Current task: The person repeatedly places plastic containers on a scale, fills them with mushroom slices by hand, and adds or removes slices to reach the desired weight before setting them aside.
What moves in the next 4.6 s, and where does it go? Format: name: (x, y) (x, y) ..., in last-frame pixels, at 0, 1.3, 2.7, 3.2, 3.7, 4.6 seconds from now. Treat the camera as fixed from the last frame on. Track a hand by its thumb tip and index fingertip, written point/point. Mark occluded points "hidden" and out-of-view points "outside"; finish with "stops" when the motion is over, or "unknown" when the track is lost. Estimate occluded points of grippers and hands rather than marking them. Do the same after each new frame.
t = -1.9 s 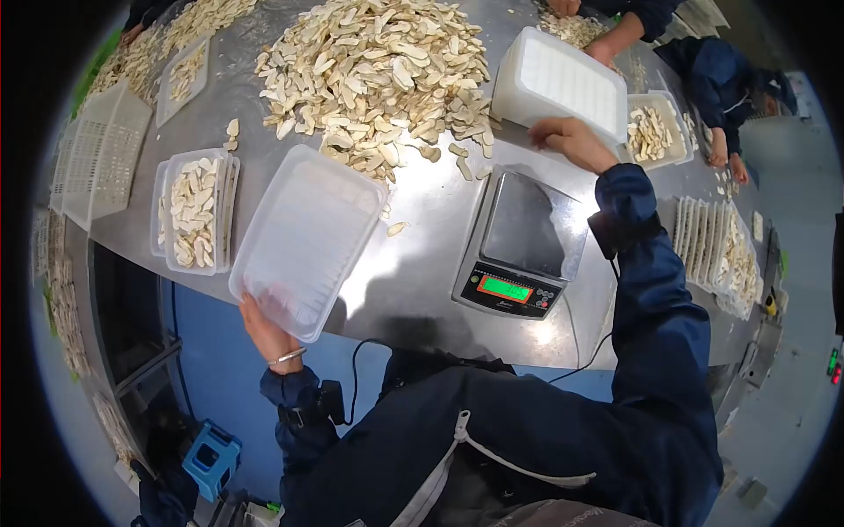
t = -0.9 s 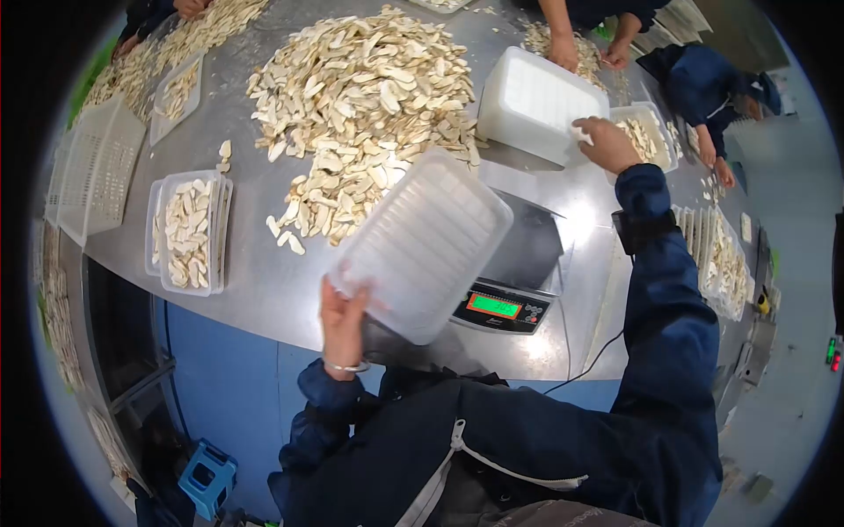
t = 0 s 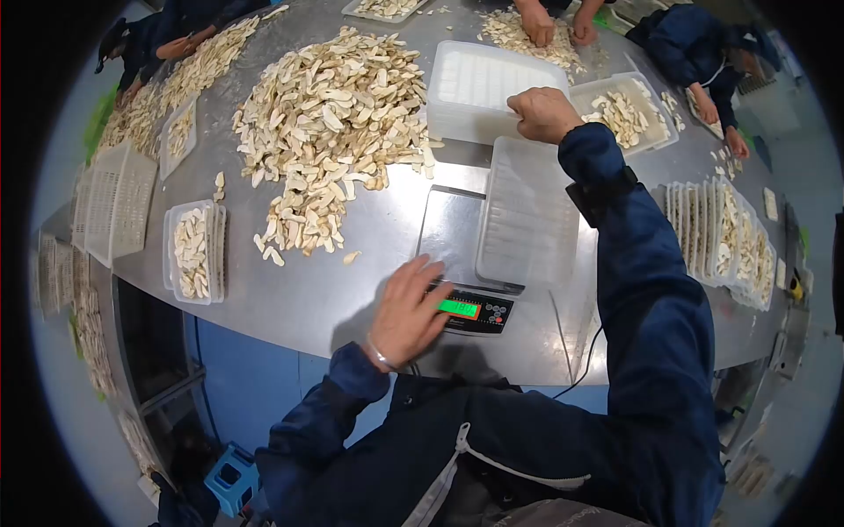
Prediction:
clear plastic container: (498, 82) (484, 231) stops
plastic tray of mushroom slices: (194, 252) (194, 252) (188, 259) (190, 256) (212, 243) (161, 242)
left hand: (442, 316)/(451, 283) (414, 343)/(425, 330) (192, 306)/(203, 315) (192, 298)/(200, 306) (181, 280)/(188, 283) (148, 300)/(149, 300)
right hand: (527, 120)/(524, 115) (536, 316)/(544, 295) (577, 326)/(584, 312) (560, 321)/(569, 304) (577, 333)/(587, 317) (548, 271)/(549, 256)

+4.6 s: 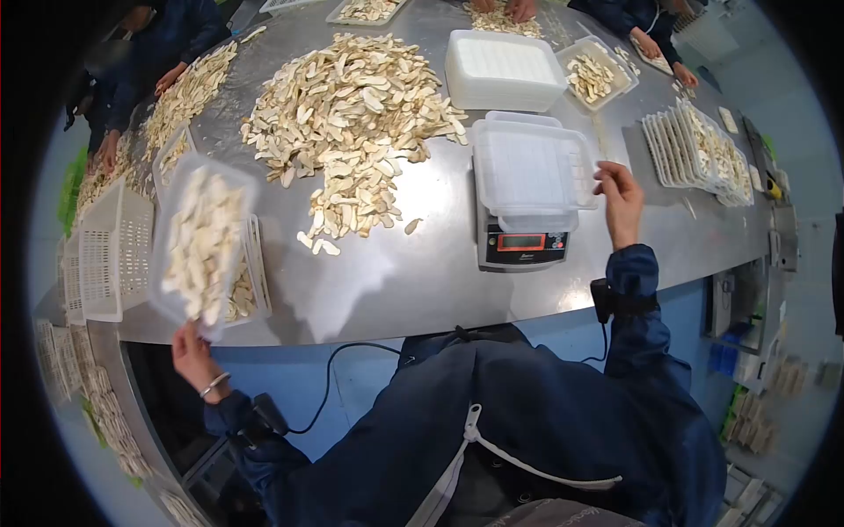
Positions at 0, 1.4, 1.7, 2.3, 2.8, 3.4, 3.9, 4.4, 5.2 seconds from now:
clear plastic container: (527, 178) (527, 178) (527, 178) (527, 178) (527, 178) (527, 178) (583, 180) (531, 177) (528, 183)
clear plastic container: (534, 166) (549, 65) (528, 60) stops
plastic tray of mushroom slices: (203, 244) (548, 164) (540, 167) (538, 163) (522, 184) (512, 184) (491, 175) (519, 182) (519, 182)
single mushroom slice: hidden hidden hidden (612, 239) (621, 191) hidden hidden hidden hidden
left hand: (189, 322)/(190, 323) (479, 175)/(469, 151) (476, 189)/(465, 180) (463, 191)/(456, 178) (452, 211)/(442, 195) (443, 222)/(436, 208) (426, 220)/(416, 207) (455, 221)/(445, 212) (249, 221)/(233, 197)
right hand: (602, 176)/(598, 166) (608, 98)/(611, 98) (599, 89)/(595, 87) (619, 246)/(619, 233) (626, 194)/(628, 193) (587, 203)/(589, 197) (623, 177)/(624, 173) (560, 140)/(553, 134) (388, 248)/(379, 234)

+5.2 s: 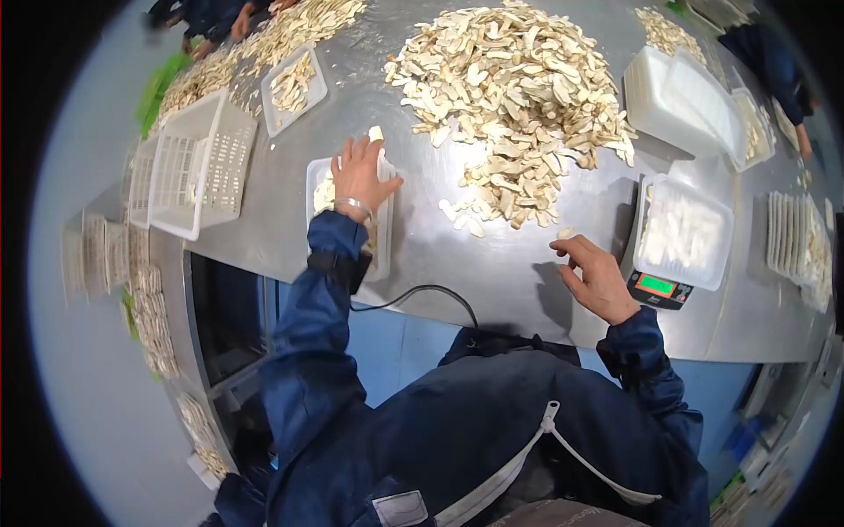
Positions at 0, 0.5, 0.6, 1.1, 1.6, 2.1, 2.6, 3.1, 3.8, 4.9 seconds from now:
large handful of mushroom slices: hidden hidden hidden hidden hidden (513, 134) (506, 140) (554, 150) (699, 237) (698, 245)
left hand: (393, 175)/(379, 144) (385, 183)/(384, 176) (386, 176)/(386, 164) (398, 151)/(386, 134) (436, 125)/(412, 77) (506, 141)/(494, 91) (504, 157)/(503, 118) (566, 180)/(558, 116) (701, 255)/(724, 228) (596, 158)/(576, 131)
right hand: (566, 267)/(560, 249) (560, 256)/(556, 239) (555, 256)/(551, 239) (473, 248)/(454, 228) (557, 213)/(590, 181) (530, 152)/(559, 121) (518, 158)/(536, 131) (578, 188)/(599, 141) (731, 266)/(736, 236) (745, 314)/(748, 294)

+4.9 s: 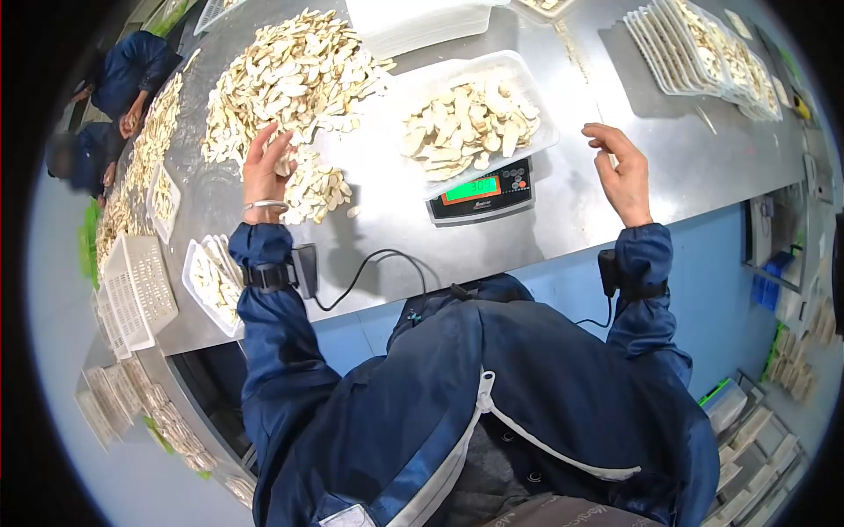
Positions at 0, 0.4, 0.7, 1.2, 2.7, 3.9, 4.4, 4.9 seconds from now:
clear plastic container: (472, 123) (470, 122) (470, 116) (453, 114) stops
large handful of mushroom slices: (470, 125) (470, 125) (470, 125) (470, 125) (473, 115) (455, 116) stops
small handful of mushroom slices: hidden hidden hidden (427, 105) hidden (336, 176) (271, 202) hidden
left hand: (284, 139)/(276, 126) (414, 159)/(409, 122) (447, 132)/(445, 95) (429, 110)/(433, 88) (461, 136)/(457, 93) (309, 156)/(341, 143) (251, 185)/(256, 183) (446, 142)/(436, 117)
right hand: (604, 155)/(589, 130) (550, 118)/(555, 110) (545, 123)/(551, 124) (542, 134)/(551, 128) (501, 149)/(501, 104) (498, 98)/(481, 76) (583, 151)/(578, 140) (560, 154)/(555, 145)

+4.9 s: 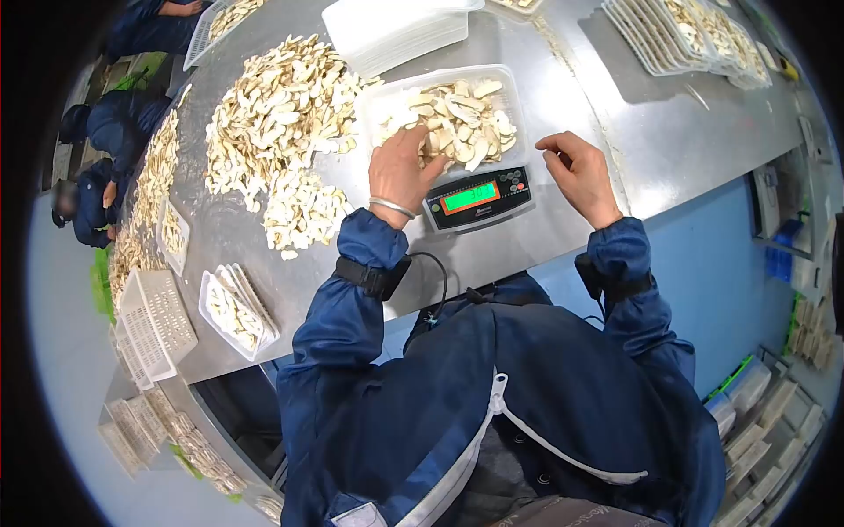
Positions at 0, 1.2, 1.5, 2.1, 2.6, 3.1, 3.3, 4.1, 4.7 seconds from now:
clear plastic container: (443, 124) (443, 124) (443, 124) (447, 119) (448, 118) (444, 119) (442, 122) (531, 124) (607, 50)
large handful of mushroom slices: (452, 123) (452, 123) (452, 123) (448, 122) (448, 120) (445, 120) (443, 124) (527, 124) (606, 50)
left hand: (438, 154)/(425, 131) (382, 170)/(380, 171) (364, 159)/(348, 143) (370, 155)/(357, 147) (381, 159)/(372, 147) (364, 158)/(362, 152) (363, 159)/(352, 149) (401, 139)/(413, 126) (456, 130)/(457, 125)
right hand: (551, 153)/(545, 144) (547, 151)/(541, 144) (554, 144)/(552, 135) (529, 117)/(532, 106) (533, 115)/(539, 110) (526, 114)/(525, 101) (524, 119)/(527, 108) (616, 165)/(613, 161) (633, 93)/(633, 94)

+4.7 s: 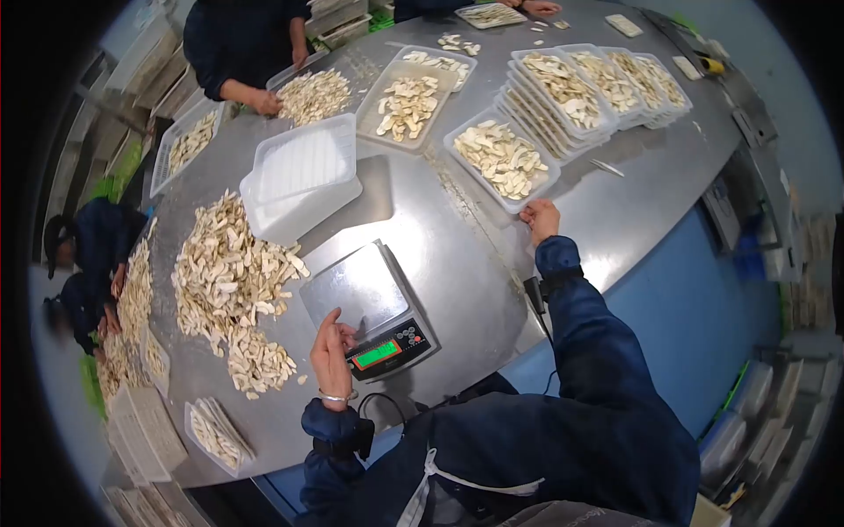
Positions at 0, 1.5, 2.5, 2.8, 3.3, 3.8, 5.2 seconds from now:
plastic tray of mushroom slices: (215, 437) (215, 437) (215, 437) (215, 437) (215, 437) (215, 437) (200, 403)
clear plastic container: hidden (269, 196) (277, 189) (270, 206) (309, 284) (321, 303) (359, 262)
left hand: (331, 326)/(339, 311) (384, 370)/(370, 343) (328, 408)/(310, 398) (321, 409)/(304, 399) (292, 404)/(279, 394) (247, 436)/(237, 435) (211, 451)/(212, 443)
right hand: (530, 200)/(531, 200) (322, 221)/(315, 215) (303, 193)/(298, 191) (277, 168)/(277, 164) (348, 285)/(342, 286) (382, 332)/(361, 313) (419, 322)/(424, 302)

